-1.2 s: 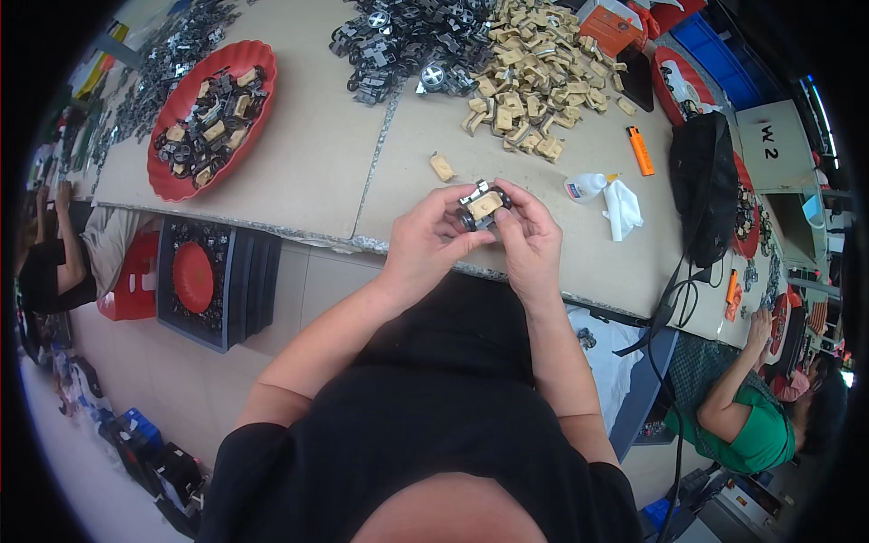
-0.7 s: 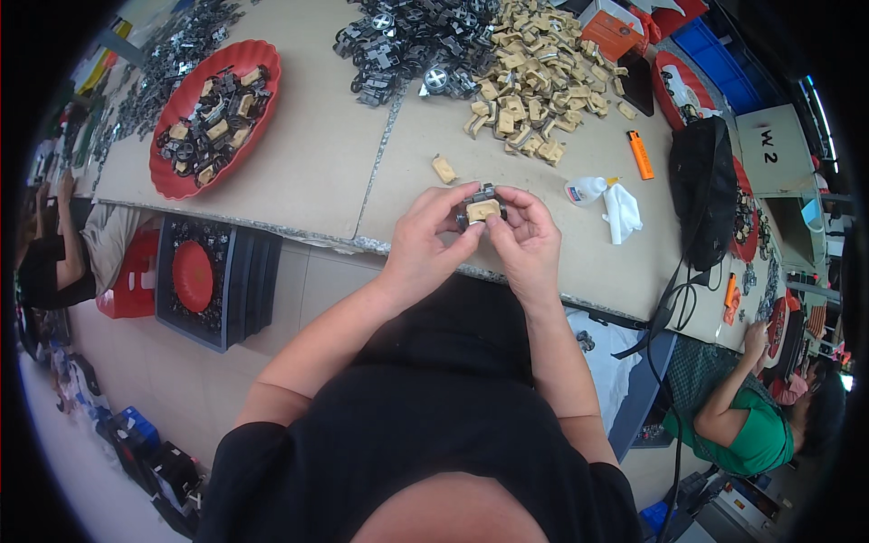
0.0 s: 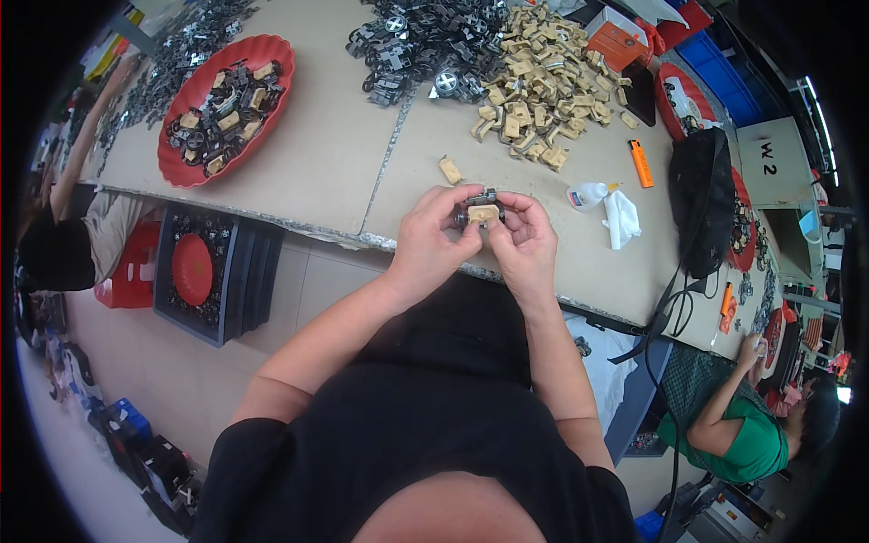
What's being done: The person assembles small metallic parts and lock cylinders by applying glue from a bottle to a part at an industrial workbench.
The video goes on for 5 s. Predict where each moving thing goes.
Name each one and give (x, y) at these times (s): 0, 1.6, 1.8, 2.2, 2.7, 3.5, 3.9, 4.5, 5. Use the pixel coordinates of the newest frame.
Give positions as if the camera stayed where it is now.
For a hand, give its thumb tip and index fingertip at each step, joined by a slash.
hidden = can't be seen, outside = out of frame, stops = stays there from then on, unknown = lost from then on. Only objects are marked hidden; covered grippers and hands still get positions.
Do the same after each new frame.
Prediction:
metal toy car with tan seat: (482, 210) (212, 112) stops
tan plastic seat piece: (451, 170) (451, 170) (451, 170) (460, 172) (471, 176) (478, 199) stops
white glue bottle with yellow tip: (587, 195) (587, 195) (587, 195) (587, 195) (583, 189) (551, 208) stops
left hand: (475, 226)/(479, 191) (206, 122)/(194, 101) (218, 110)/(209, 92) (444, 178)/(460, 159) (451, 165)/(467, 161) (474, 207)/(481, 182) (473, 209)/(482, 182) unknown
right hand: (491, 221)/(499, 197) (520, 204)/(503, 195) (517, 204)/(501, 197) (583, 222)/(588, 214) (582, 196)/(588, 178) (567, 205)/(557, 196) (557, 208)/(553, 197) stops

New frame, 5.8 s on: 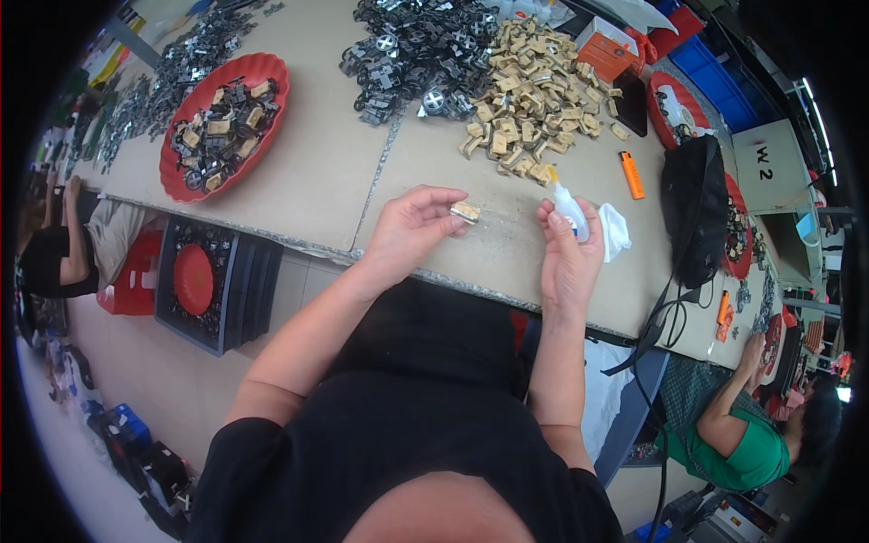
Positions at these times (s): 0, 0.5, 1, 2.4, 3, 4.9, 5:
tan plastic seat piece: (466, 212) (480, 213) (520, 224) (512, 251) (487, 219) (477, 220) (476, 219)
dark metal toy car chassis: hidden hidden hidden (425, 196) (424, 205) (467, 221) (467, 220)
left hand: (460, 222)/(467, 198) (473, 222)/(480, 200) (505, 228)/(519, 209) (407, 181)/(440, 175) (413, 223)/(447, 197) (458, 237)/(475, 207) (456, 237)/(474, 208)
right hand: (562, 214)/(575, 203) (565, 220)/(588, 208) (544, 230)/(507, 213) (503, 271)/(506, 241) (494, 232)/(489, 205) (486, 235)/(488, 202) (484, 235)/(486, 203)

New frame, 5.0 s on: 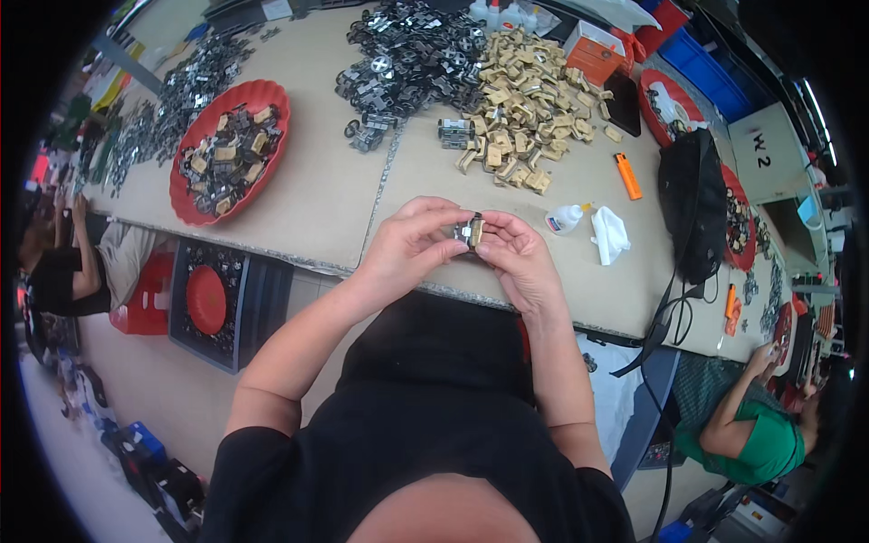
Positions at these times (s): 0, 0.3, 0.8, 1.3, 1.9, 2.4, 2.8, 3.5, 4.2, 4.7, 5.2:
tan plastic seat piece: (477, 232) (464, 235) (463, 234) (459, 236) (455, 233) (458, 232) (461, 235) (469, 239) (473, 241) (471, 243) (463, 241)
left hand: (458, 250)/(473, 222) (446, 247)/(461, 219) (444, 248)/(457, 219) (446, 251)/(457, 221) (444, 249)/(448, 221) (448, 251)/(451, 224) (445, 251)/(453, 220) (451, 252)/(462, 224) (456, 253)/(462, 226) stops
right hand: (484, 247)/(486, 215) (471, 247)/(474, 221) (472, 245)/(471, 217) (470, 246)/(470, 224) (452, 254)/(461, 220) (459, 256)/(467, 220) (474, 247)/(472, 217) (480, 248)/(479, 223) (483, 249)/(486, 224) (479, 251)/(480, 223) (465, 265)/(469, 232)

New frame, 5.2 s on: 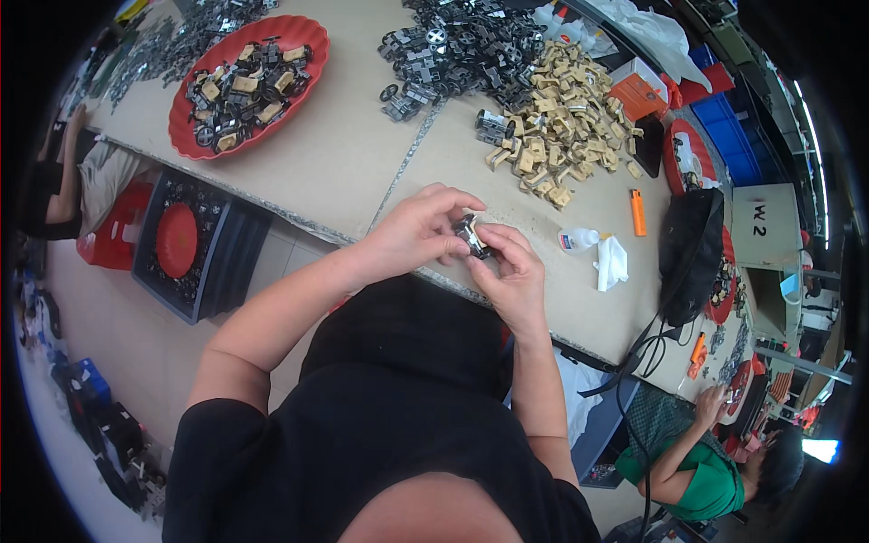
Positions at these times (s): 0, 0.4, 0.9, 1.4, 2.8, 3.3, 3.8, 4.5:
dark metal toy car chassis: (471, 238) (469, 247) (471, 251) (485, 238) (487, 222) stops
left hand: (465, 250)/(475, 224) (458, 256)/(472, 229) (457, 257)/(463, 239) (448, 250)/(460, 235) (482, 239)/(487, 209) stops
right hand: (472, 261)/(483, 229) (473, 263)/(482, 241) (473, 264)/(482, 245) (508, 235)/(512, 207) (490, 241)/(500, 212) (492, 238)/(503, 209) (492, 241)/(502, 214) (492, 233)/(504, 210)

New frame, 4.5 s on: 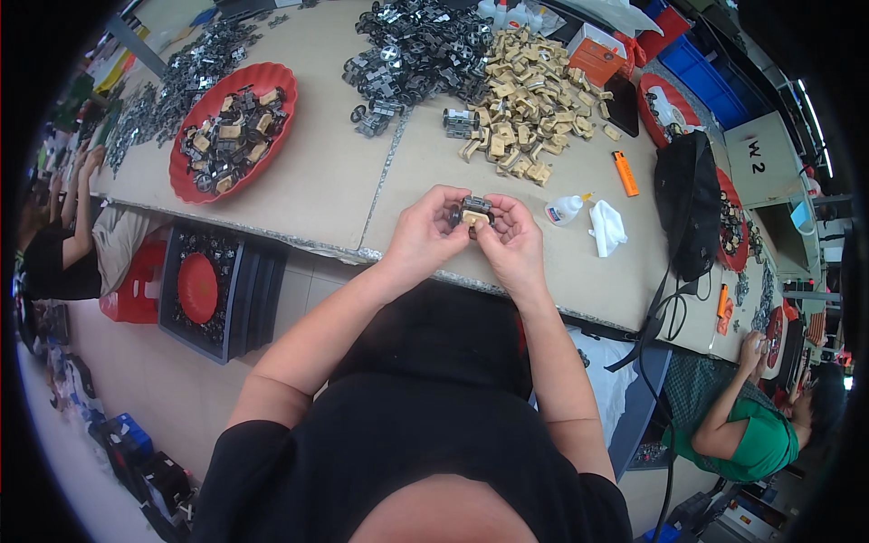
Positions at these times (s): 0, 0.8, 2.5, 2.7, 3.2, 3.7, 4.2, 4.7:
dark metal toy car chassis: (471, 209) (470, 212) (472, 208) (470, 209) (462, 229) (472, 214) (473, 214) (469, 206)
left hand: (469, 229)/(471, 199) (469, 226)/(468, 202) (468, 227)/(467, 199) (466, 225)/(466, 197) (459, 191)/(472, 200) (482, 242)/(484, 195) (481, 241)/(484, 198) (467, 226)/(463, 187)
right hand: (478, 222)/(486, 199) (474, 228)/(484, 203) (477, 226)/(486, 198) (475, 225)/(483, 197) (484, 220)/(479, 226) (488, 218)/(481, 219) (484, 223)/(478, 221) (485, 223)/(489, 207)

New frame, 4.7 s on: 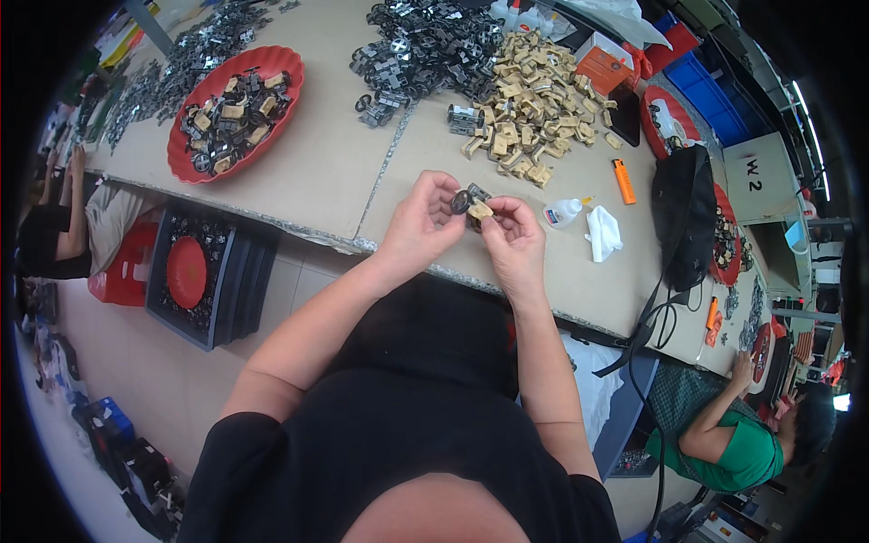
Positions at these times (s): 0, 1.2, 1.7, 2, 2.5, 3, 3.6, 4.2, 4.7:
tan plastic seat piece: (479, 210) (206, 96) (205, 108) stops
white glue bottle with yellow tip: (562, 212) (562, 212) (562, 212) (562, 212) (566, 213) (557, 214) (536, 222) stops
dark metal toy car chassis: (470, 202) (207, 106) (206, 113) stops
tan plastic seat piece: hidden hidden hidden (471, 147) (471, 170) (473, 205) stops
left hand: (466, 222)/(464, 183) (214, 101)/(206, 84) (472, 132)/(473, 116) (476, 156)/(468, 138) (464, 184)/(462, 169) (471, 217)/(478, 191) (471, 217)/(476, 184) stops
right hand: (484, 220)/(488, 205) (483, 216)/(493, 192) (506, 232)/(516, 216) (576, 242)/(598, 233) (559, 222)/(572, 207) (570, 219)/(563, 208) (536, 227)/(542, 215) (532, 226)/(539, 217) (526, 232)/(539, 219)

